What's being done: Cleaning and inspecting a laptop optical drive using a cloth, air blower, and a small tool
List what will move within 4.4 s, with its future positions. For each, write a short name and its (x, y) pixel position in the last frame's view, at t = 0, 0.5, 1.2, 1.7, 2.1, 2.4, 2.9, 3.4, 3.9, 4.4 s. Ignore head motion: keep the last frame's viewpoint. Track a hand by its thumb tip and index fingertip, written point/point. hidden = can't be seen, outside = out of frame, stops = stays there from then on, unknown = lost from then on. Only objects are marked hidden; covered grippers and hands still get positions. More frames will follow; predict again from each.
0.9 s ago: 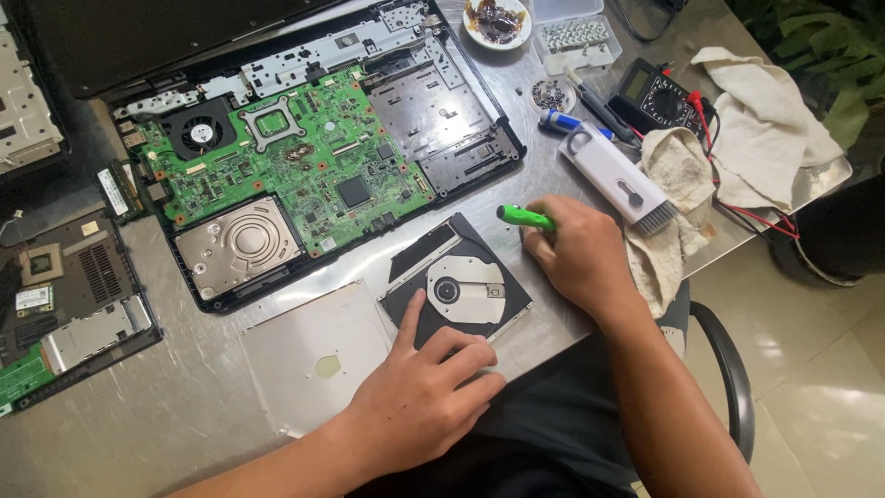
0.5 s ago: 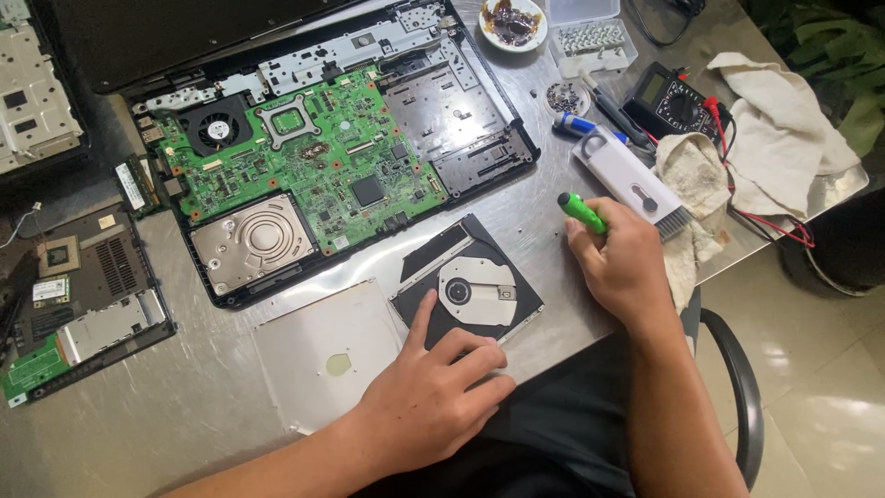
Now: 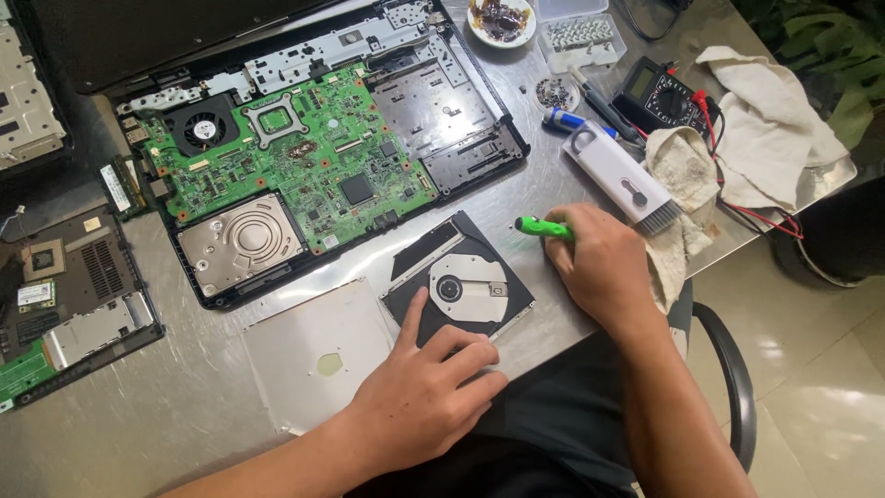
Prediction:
green screwdriver: (545, 228) (521, 256) (503, 224) (582, 78) outside outside outside (526, 237) (524, 230) (539, 206)
left hand: (492, 390)/(490, 381) (493, 393)/(492, 383) (493, 387)/(492, 381) (493, 385)/(492, 379) (500, 363)/(486, 377) (495, 349)/(488, 359) (495, 356)/(490, 367) (491, 371)/(487, 377) stops
right hand: (551, 240)/(550, 222) (538, 259)/(547, 251) (515, 232)/(528, 216) (578, 105)/(580, 111) outside (562, 6)/(573, 5) (553, 41)/(559, 38) (543, 224)/(518, 231) (531, 233)/(513, 226) (520, 227)/(516, 217)

